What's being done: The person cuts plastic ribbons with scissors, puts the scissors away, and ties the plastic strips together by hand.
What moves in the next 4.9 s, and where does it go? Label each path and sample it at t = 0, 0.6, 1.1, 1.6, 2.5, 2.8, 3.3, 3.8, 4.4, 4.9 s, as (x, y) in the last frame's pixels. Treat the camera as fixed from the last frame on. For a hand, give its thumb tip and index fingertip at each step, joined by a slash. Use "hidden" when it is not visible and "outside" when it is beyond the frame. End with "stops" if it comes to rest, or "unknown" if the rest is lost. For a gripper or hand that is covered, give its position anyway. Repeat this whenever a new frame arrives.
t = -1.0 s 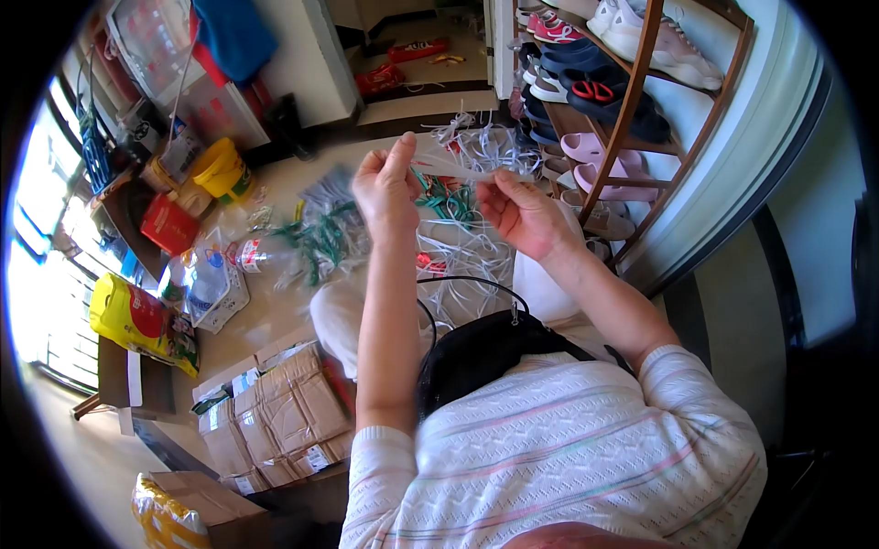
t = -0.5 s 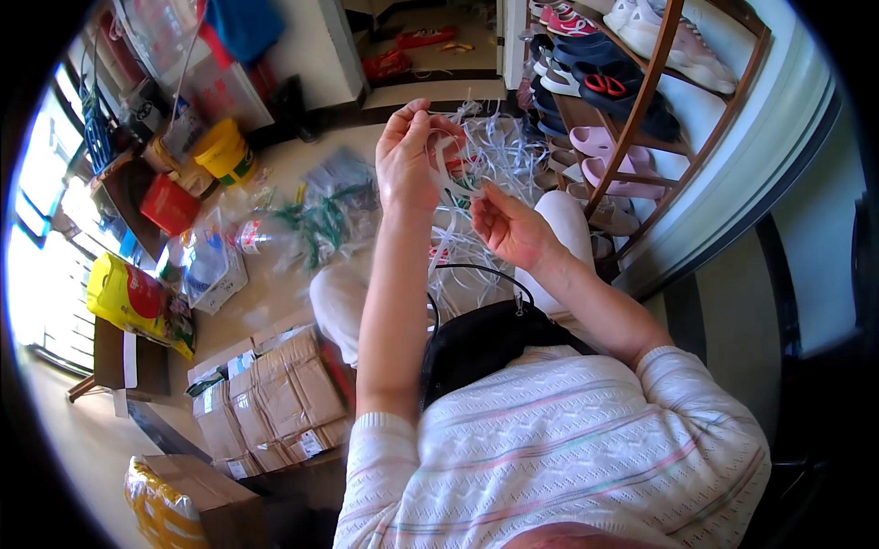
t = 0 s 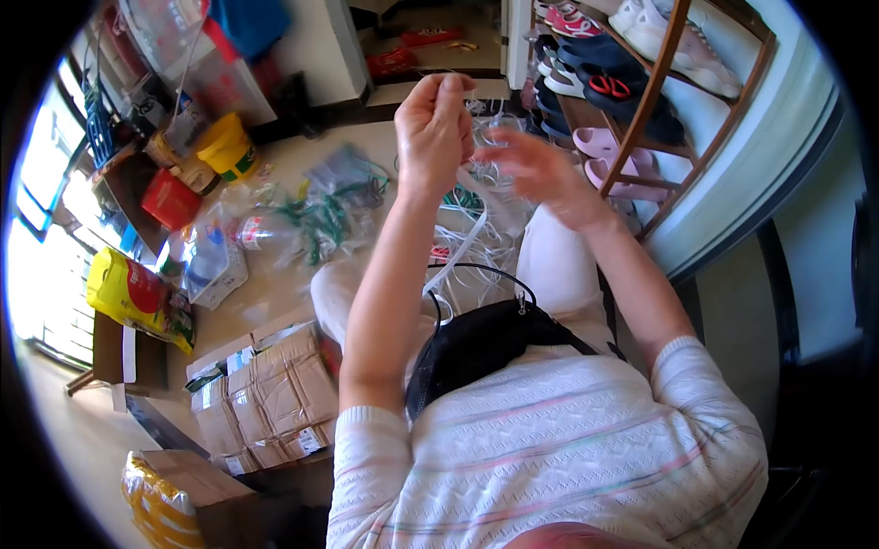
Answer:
translucent white plastic ribbon: (474, 199) (545, 75) (492, 47) (536, 96) (492, 38) (514, 54) (514, 157) (546, 189) (527, 141) (521, 114)
left hand: (454, 77)/(473, 87) (530, 123)/(537, 139) (502, 87)/(500, 89) (508, 190)/(501, 194) (475, 93)/(479, 79) (508, 117)/(508, 111) (502, 159)/(507, 135) (529, 183)/(540, 202) (509, 139)/(512, 153) (496, 116)/(509, 106)
right hand: (520, 171)/(491, 152) (553, 27)/(536, 39) (471, 38)/(481, 52) (545, 58)/(545, 63) outside/(583, 7) (514, 49)/(523, 50) (531, 192)/(546, 186) (580, 203)/(578, 232) (558, 165)/(518, 119) (560, 102)/(552, 119)

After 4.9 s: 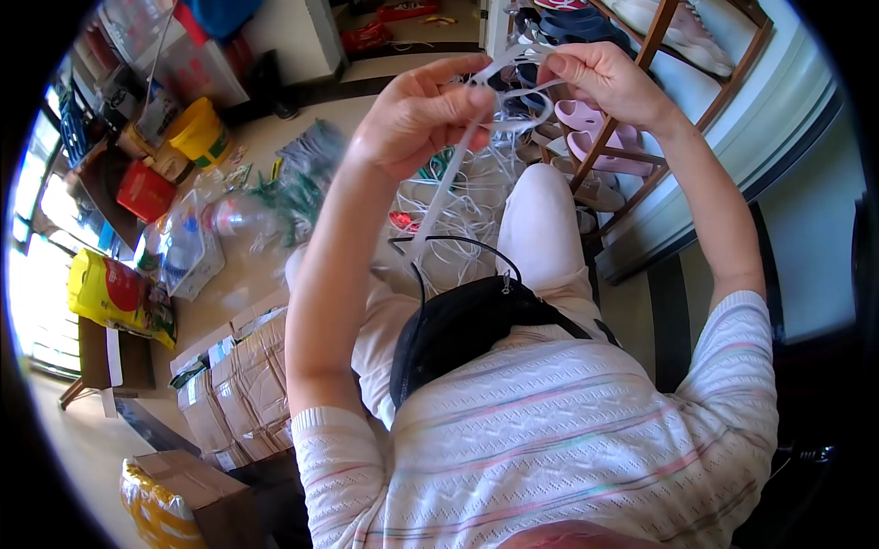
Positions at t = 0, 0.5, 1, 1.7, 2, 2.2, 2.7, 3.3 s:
translucent white plastic ribbon: (505, 80) (510, 94) (525, 56) (538, 47) (514, 182) (517, 65) (541, 60) (526, 204)
left hand: (478, 79)/(492, 71) (434, 115)/(450, 109) (530, 155)/(505, 138) (512, 124)/(510, 114) (499, 113)/(500, 106) (491, 136)/(497, 128) (531, 164)/(530, 160) (481, 149)/(483, 141)
right hand: (549, 67)/(539, 86) (542, 97)/(544, 97) (538, 54)/(543, 71) (561, 51)/(568, 80) (529, 190)/(532, 189) (555, 41)/(544, 58) (552, 47)/(560, 64) (533, 223)/(537, 226)

